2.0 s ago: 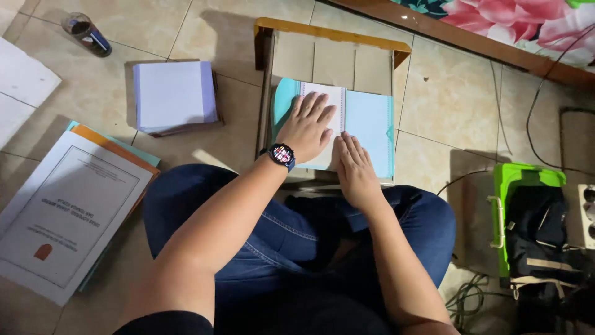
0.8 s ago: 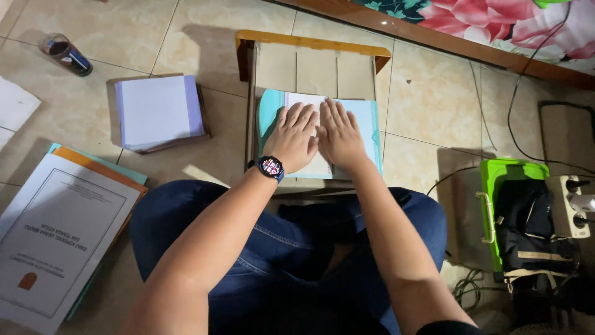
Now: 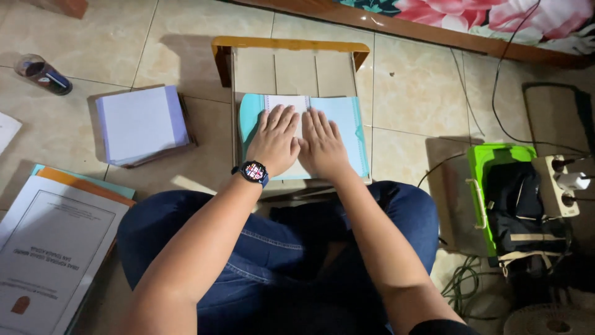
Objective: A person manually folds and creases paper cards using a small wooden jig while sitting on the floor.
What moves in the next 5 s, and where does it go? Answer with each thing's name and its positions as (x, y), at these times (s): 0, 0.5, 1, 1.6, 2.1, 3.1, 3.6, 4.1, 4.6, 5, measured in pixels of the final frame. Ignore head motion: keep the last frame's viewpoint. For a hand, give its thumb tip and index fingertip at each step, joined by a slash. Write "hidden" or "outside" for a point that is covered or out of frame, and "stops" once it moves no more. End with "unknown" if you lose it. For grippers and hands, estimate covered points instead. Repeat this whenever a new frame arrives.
teal and white invitation card with red emblem: (282, 136) (286, 137) (284, 136) (278, 129) (294, 119) (286, 134) (282, 136) (281, 135) (282, 136) (287, 135)
left hand: (296, 139)/(297, 114) (293, 139)/(296, 113) (297, 140)/(309, 110) (282, 119)/(293, 113) (268, 111)/(259, 99) (298, 142)/(299, 118) (299, 138)/(294, 114) (296, 139)/(294, 114) (292, 140)/(287, 111) (299, 146)/(312, 133)
right hand: (299, 142)/(306, 114) (319, 174)/(315, 152) (327, 143)/(317, 139) (330, 139)/(314, 141) (347, 134)/(333, 125) (321, 137)/(317, 138) (312, 161)/(308, 155) (307, 133)/(302, 108) (306, 148)/(303, 121) (315, 162)/(331, 125)

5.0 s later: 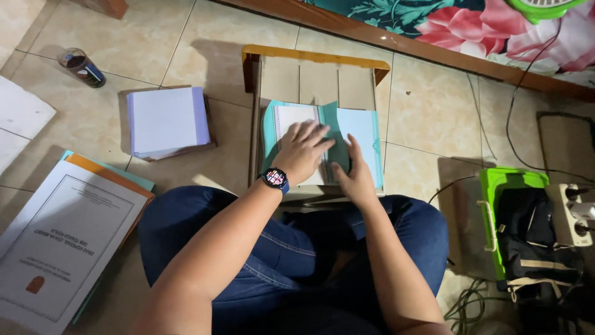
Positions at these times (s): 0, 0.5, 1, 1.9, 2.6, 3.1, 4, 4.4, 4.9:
teal and white invitation card with red emblem: (307, 141) (307, 143) (300, 139) (300, 143) (298, 142) (298, 143) (341, 134) (329, 78) (316, 83)
left hand: (318, 153)/(331, 141) (318, 152)/(332, 148) (319, 144)/(321, 145) (311, 146)/(309, 123) (309, 147)/(308, 122) (312, 151)/(316, 128) (321, 153)/(341, 139) (291, 73)/(287, 62) (282, 88)/(289, 80)
right hand: (332, 169)/(350, 135) (343, 159)/(346, 143) (331, 169)/(323, 155) (317, 140)/(314, 115) (313, 132)/(311, 108) (321, 198)/(320, 167) (353, 171)/(374, 147) (365, 95)/(366, 83) (346, 98)/(351, 92)

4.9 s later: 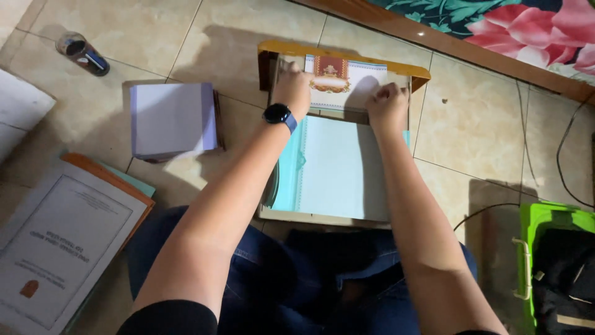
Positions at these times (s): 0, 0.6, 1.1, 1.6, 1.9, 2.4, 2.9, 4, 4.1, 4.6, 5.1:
teal and white invitation card with red emblem: (335, 167) (335, 167) (335, 167) (335, 167) (346, 161) (345, 156) (332, 159) (315, 157) stops
left hand: (304, 88)/(313, 79) (316, 96)/(309, 102) (318, 120)/(306, 116) (349, 185)/(350, 157) (354, 185)/(356, 160) (345, 192)/(338, 171) (323, 147)/(331, 140) (333, 162)/(333, 137) stops
right hand: (374, 101)/(381, 95) (397, 135)/(408, 129) (383, 172)/(409, 153) (393, 169)/(402, 162) (396, 180)/(414, 162) (410, 166)/(370, 156) (341, 192)/(347, 169) (336, 155)/(344, 128) (334, 169)/(343, 139) (335, 161)/(345, 134) (331, 192)/(343, 160)

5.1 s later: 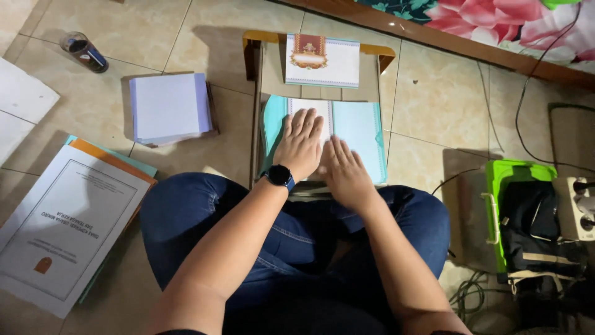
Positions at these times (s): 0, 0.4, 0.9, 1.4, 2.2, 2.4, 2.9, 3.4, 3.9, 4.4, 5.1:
teal and white invitation card with red emblem: (304, 138) (304, 139) (306, 138) (309, 137) (328, 101) (330, 119) (320, 137) (316, 136) (317, 137) (310, 137) (306, 138)
left hand: (318, 141)/(321, 118) (318, 141)/(322, 119) (318, 142)/(326, 115) (315, 145)/(338, 119) (299, 112)/(292, 114) (298, 116)/(298, 110) (331, 150)/(349, 133) (324, 150)/(342, 126) (314, 145)/(320, 140) (316, 144)/(322, 143) (321, 141)/(321, 120)
right hand: (320, 170)/(329, 140) (320, 181)/(330, 148) (351, 153)/(352, 142) (335, 163)/(347, 145) (366, 137)/(385, 119) (354, 146)/(362, 131) (343, 153)/(355, 140) (338, 160)/(348, 142) (369, 146)/(365, 143) (337, 161)/(336, 148) (330, 168)/(325, 141)

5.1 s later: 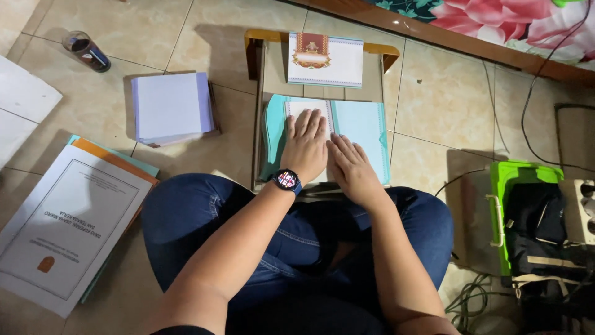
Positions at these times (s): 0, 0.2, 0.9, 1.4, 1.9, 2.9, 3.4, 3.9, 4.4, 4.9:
teal and white invitation card with red emblem: (309, 138) (308, 139) (309, 139) (310, 132) (347, 135) (326, 70) (325, 67) (327, 65) (328, 61) (327, 59)
left hand: (324, 140)/(324, 120) (322, 141)/(323, 119) (323, 141)/(324, 120) (342, 186)/(341, 156) (341, 156)/(358, 142) (311, 60)/(304, 44) (321, 71)/(315, 45) (317, 67)/(308, 40) (313, 58)/(315, 31) (341, 169)/(348, 146)
right hand: (332, 168)/(328, 140) (327, 156)/(325, 126) (327, 172)/(334, 142) (359, 139)/(347, 142) (356, 146)/(376, 122) (355, 74)/(356, 50) (332, 70)/(339, 47) (337, 68)/(348, 43) (338, 62)/(354, 32) (387, 147)/(393, 137)

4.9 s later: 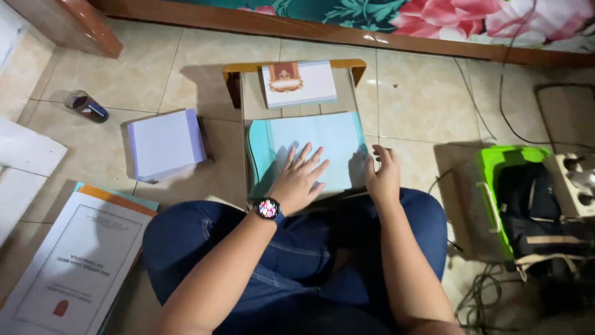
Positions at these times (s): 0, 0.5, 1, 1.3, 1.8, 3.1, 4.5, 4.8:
teal and white invitation card: (309, 154) (312, 152) (315, 152) (315, 151) (290, 153) (283, 158) stops
left hand: (324, 184)/(328, 161) (329, 184)/(321, 152) (326, 182)/(320, 153) (322, 179)/(316, 167) (290, 140)/(265, 115) (302, 156)/(299, 133) (298, 156)/(299, 132) (298, 156)/(301, 128)
right hand: (368, 157)/(372, 146) (360, 166)/(370, 146) (374, 153)/(362, 150) (364, 161)/(342, 159) (308, 182)/(311, 157) (306, 154)/(311, 129) (324, 168)/(332, 151) (336, 158)/(335, 147)

